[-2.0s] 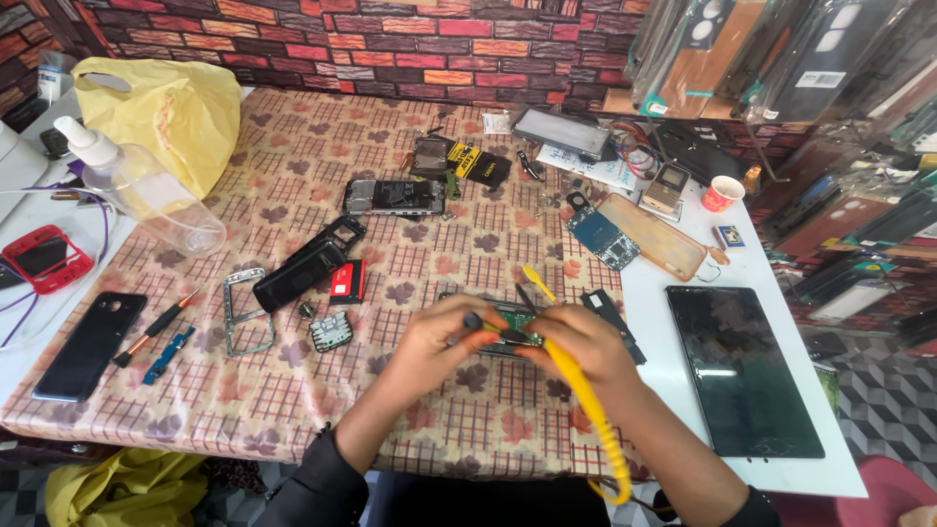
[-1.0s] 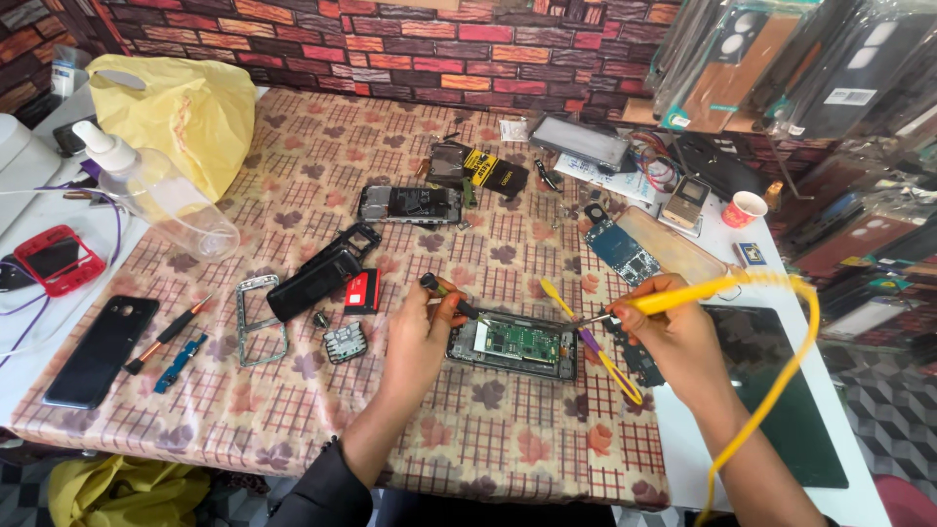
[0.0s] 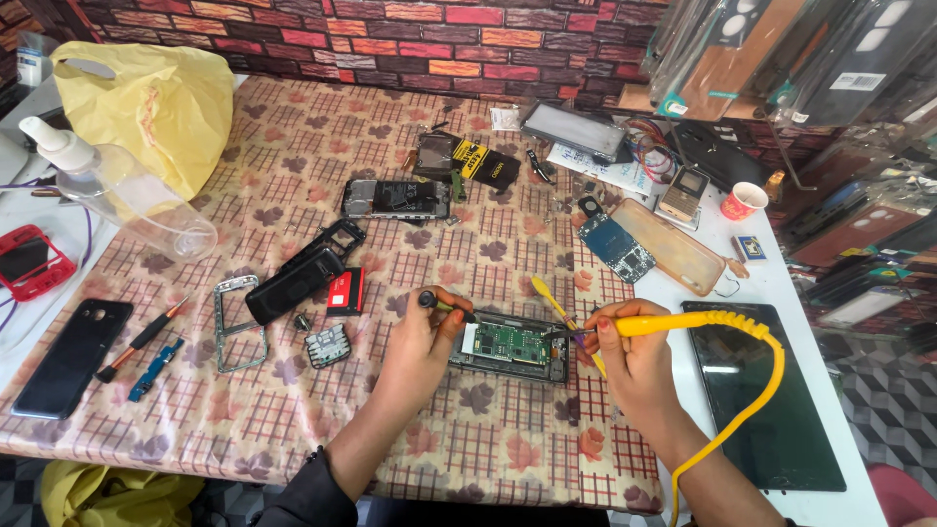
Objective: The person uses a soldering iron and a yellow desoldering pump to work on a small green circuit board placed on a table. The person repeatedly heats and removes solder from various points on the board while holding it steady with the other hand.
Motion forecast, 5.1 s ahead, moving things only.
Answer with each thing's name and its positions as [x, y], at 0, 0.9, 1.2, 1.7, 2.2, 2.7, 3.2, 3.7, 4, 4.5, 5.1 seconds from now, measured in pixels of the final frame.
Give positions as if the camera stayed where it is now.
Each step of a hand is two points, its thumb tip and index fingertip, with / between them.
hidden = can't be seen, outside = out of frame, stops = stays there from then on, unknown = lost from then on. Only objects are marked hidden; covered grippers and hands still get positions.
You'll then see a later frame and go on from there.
yellow soldering iron: [644, 325] [632, 329] [632, 332] [629, 337] [621, 340] [609, 360] [607, 362] [620, 345] stops
small screwdriver with round black cap: [445, 306] [479, 329] stops
left hand: [455, 313]/[446, 303] [487, 338]/[478, 324] stops
right hand: [603, 325]/[617, 314] [594, 331]/[602, 319] [594, 333]/[606, 321] [591, 335]/[605, 325] [584, 337]/[597, 326] [570, 355]/[583, 345] [569, 356]/[579, 357] [586, 345]/[603, 330] [574, 340]/[587, 326] stops

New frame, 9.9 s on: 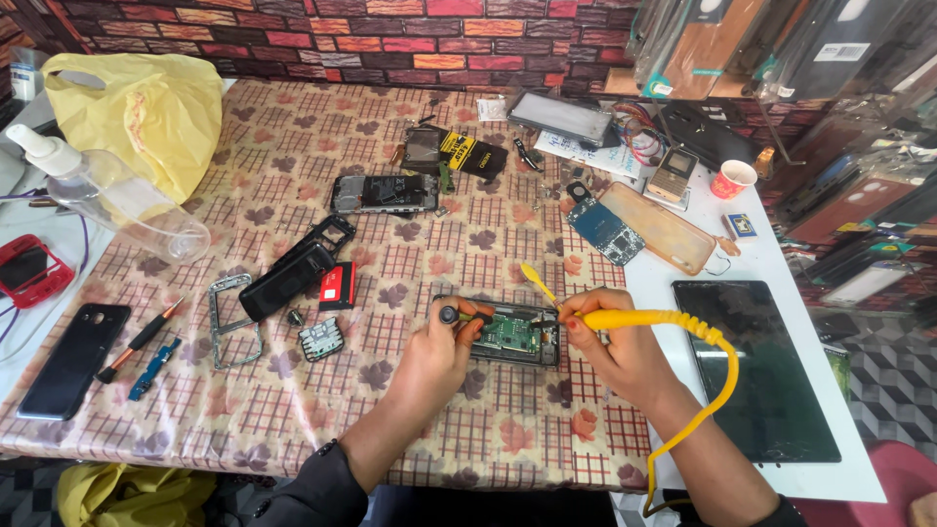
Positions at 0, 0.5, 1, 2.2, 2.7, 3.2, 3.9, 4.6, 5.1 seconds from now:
yellow soldering iron: [609, 319] [596, 327] [598, 323] [594, 327] [594, 326] [597, 324] [583, 331] stops
right hand: [571, 325]/[583, 307] [562, 331]/[572, 313] [565, 327]/[576, 309] [562, 331]/[564, 316] [562, 331]/[567, 313] [564, 328]/[573, 308] [549, 333]/[562, 313] stops

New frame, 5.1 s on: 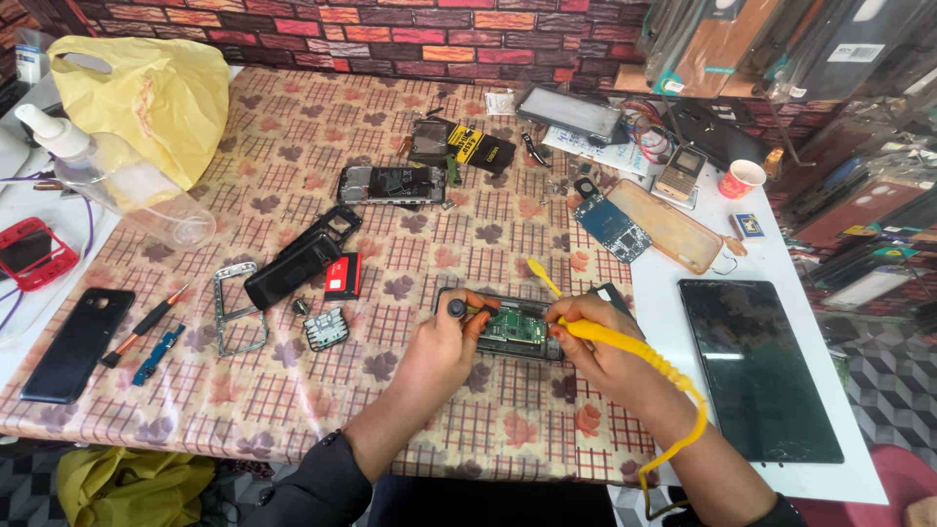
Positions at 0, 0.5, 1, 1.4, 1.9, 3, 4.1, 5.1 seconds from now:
yellow soldering iron: [590, 331] [585, 335] [582, 337] [600, 323] [606, 320] [584, 333] [600, 324] [599, 321]

